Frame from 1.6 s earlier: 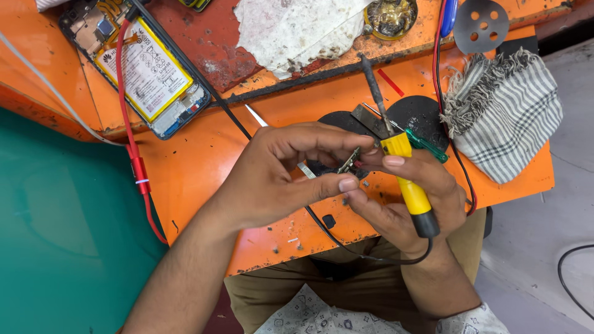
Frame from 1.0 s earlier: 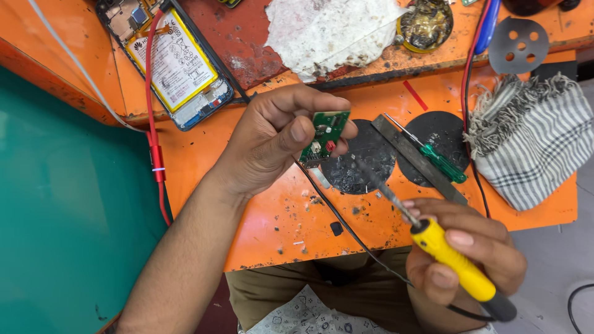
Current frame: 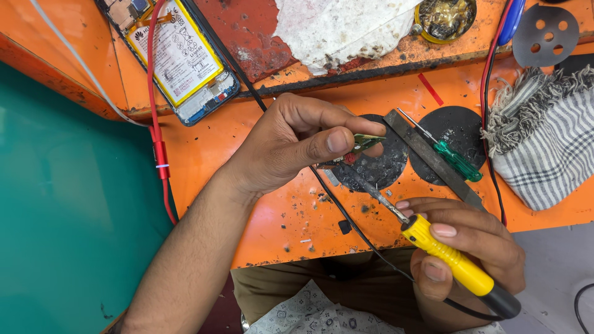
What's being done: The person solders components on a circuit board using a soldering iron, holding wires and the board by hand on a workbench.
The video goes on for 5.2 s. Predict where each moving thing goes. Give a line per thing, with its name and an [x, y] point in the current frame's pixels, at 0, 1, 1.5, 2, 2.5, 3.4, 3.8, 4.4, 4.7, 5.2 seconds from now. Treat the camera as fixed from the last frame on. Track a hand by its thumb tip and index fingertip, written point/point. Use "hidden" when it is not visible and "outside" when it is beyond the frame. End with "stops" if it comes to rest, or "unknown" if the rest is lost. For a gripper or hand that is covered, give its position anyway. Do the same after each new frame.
small green circuit board: [356, 147] [358, 153] [359, 152] [358, 152] [362, 153] [369, 158] [366, 162] [373, 163] [374, 163] [364, 161]
yellow-handled soldering iron: [427, 239] [426, 240] [428, 241] [433, 244] [430, 242] [435, 261] [437, 254] [434, 247] [440, 248] [448, 257]
left hand: [342, 138]/[368, 138] [344, 146]/[369, 142] [344, 145]/[365, 147] [343, 145]/[366, 147] [347, 151]/[365, 152] [350, 163]/[367, 156] [347, 162]/[368, 157] [355, 168]/[372, 160] [355, 168]/[372, 160] [351, 150]/[368, 153]
right hand: [436, 255]/[451, 223] [441, 257]/[449, 225] [442, 259]/[451, 225] [444, 261]/[456, 231] [443, 259]/[454, 229] [453, 282]/[455, 248] [462, 279]/[462, 244] [450, 256]/[455, 229] [461, 266]/[462, 232] [472, 278]/[474, 242]

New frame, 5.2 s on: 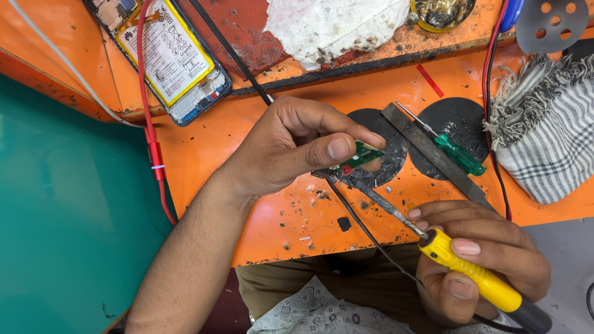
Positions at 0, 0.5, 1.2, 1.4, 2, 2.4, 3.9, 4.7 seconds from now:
yellow-handled soldering iron: [445, 254] [433, 250] [429, 246] [430, 244] [443, 254] [439, 251] [454, 264] [438, 256]
left hand: [343, 147]/[362, 150] [345, 152]/[361, 151] [347, 157]/[363, 153] [348, 161]/[362, 154] [342, 153]/[359, 152] [344, 156]/[361, 152] [338, 143]/[360, 148] [340, 155]/[358, 152]
right hand: [469, 276]/[473, 239] [452, 266]/[461, 235] [448, 259]/[456, 230] [448, 261]/[455, 230] [472, 285]/[472, 241] [461, 276]/[466, 239] [480, 301]/[491, 257] [461, 282]/[467, 243]

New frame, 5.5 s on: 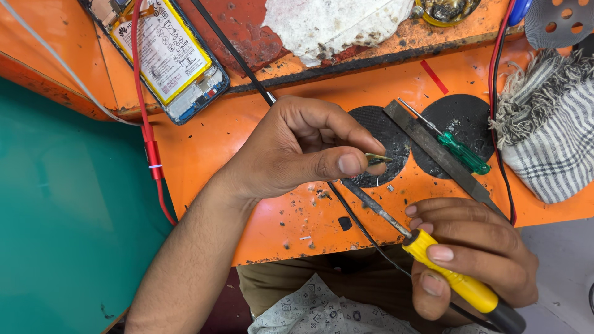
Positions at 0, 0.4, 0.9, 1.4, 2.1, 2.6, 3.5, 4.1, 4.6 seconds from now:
yellow-handled soldering iron: [430, 255] [414, 261] [423, 272] [421, 269] [421, 263] [421, 259] [426, 263] [429, 259] [432, 264]
left hand: [351, 164]/[362, 157] [355, 161]/[363, 152] [349, 151]/[359, 150] [347, 159]/[361, 156] [350, 162]/[362, 153] [355, 164]/[364, 157] [351, 160]/[365, 157] [355, 168]/[364, 161] [352, 168]/[364, 163]
right hand: [435, 266]/[445, 246] [406, 267]/[421, 255] [411, 278]/[438, 273] [409, 279]/[437, 268] [418, 276]/[438, 258] [420, 273]/[437, 254] [430, 276]/[445, 258] [439, 273]/[449, 253] [443, 273]/[454, 256]

